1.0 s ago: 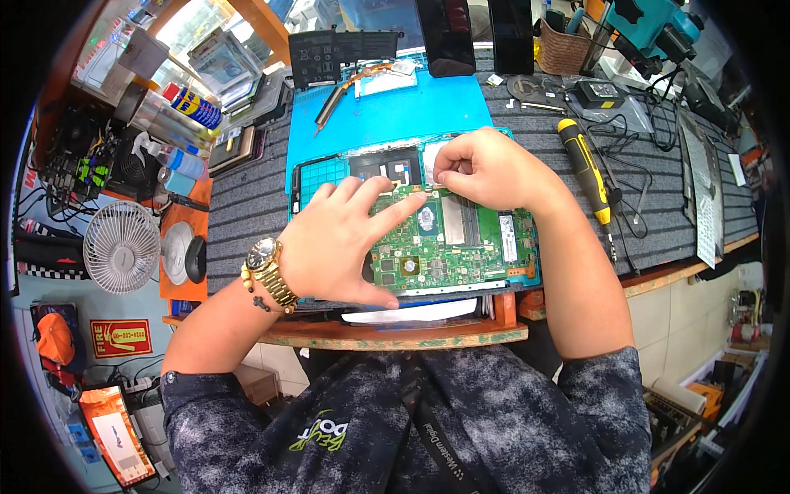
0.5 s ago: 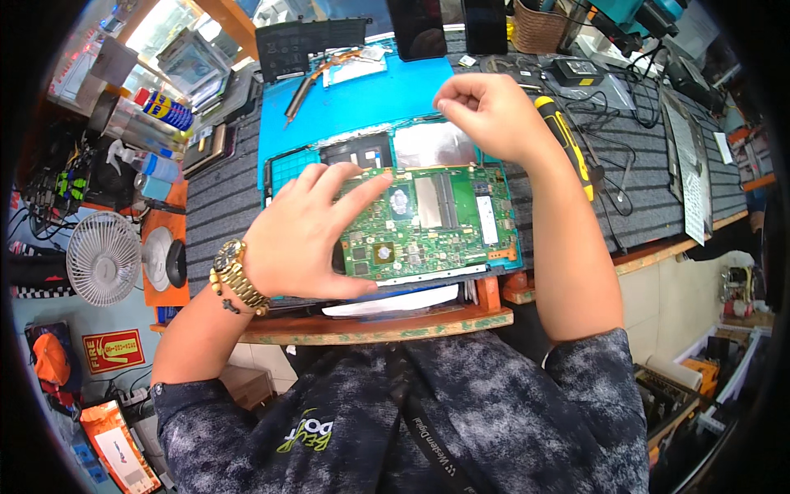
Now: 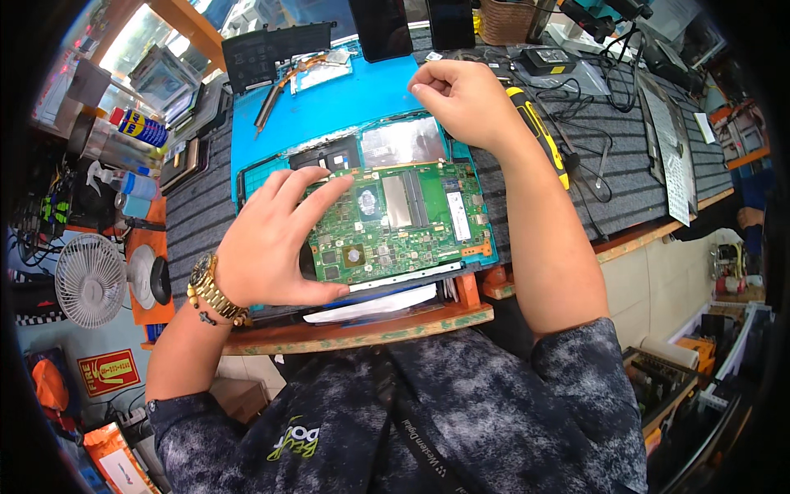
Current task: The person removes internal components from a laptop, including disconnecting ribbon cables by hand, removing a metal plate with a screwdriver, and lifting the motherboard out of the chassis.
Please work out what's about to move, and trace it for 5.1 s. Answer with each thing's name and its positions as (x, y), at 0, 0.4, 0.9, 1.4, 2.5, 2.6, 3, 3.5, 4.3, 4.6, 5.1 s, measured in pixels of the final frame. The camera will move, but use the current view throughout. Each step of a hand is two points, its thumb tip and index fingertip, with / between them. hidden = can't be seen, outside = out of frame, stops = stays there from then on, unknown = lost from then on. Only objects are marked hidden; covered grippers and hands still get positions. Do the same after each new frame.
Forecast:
green laptop motherboard: (385, 224) (385, 223) (380, 224) (361, 231) (246, 87) (223, 71) (172, 63) (160, 57) (154, 38) (161, 22) (221, 2)
left hand: (335, 288)/(344, 181) (335, 288)/(339, 180) (329, 286)/(335, 181) (304, 300)/(310, 187) (172, 249)/(224, 116) (151, 238)/(215, 107) (103, 204)/(194, 77) (94, 184)/(193, 53) (112, 146)/(185, 42) (154, 99)/(171, 41) (237, 78)/(165, 37)
right hand: (414, 90)/(416, 89) (412, 91)/(414, 89) (412, 92)/(413, 89) (414, 91)/(413, 86) (431, 66)/(432, 60) (431, 66)/(431, 60) (429, 71)/(429, 64) (427, 75)/(427, 67) (424, 80)/(423, 72) stops

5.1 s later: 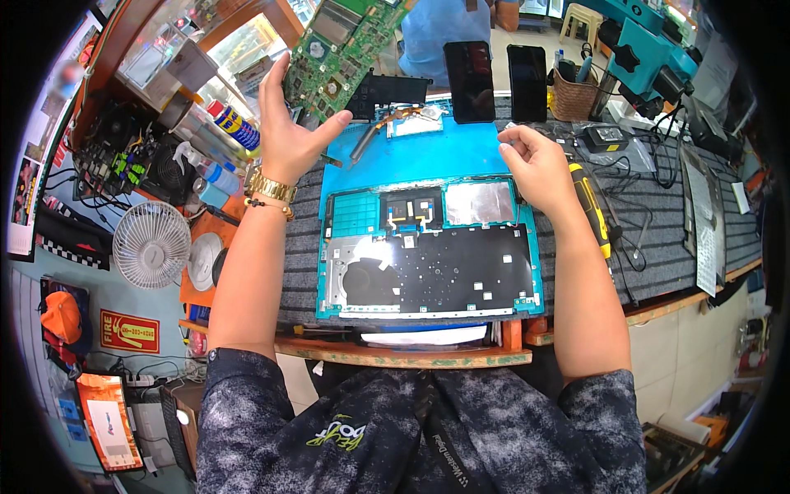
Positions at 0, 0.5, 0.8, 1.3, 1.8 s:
green laptop motherboard: (342, 40) (326, 38) (303, 42) (325, 40) (307, 80)
left hand: (348, 112)/(285, 55) (344, 101)/(281, 58) (331, 88)/(277, 65) (318, 103)/(266, 47) (264, 127)/(267, 44)

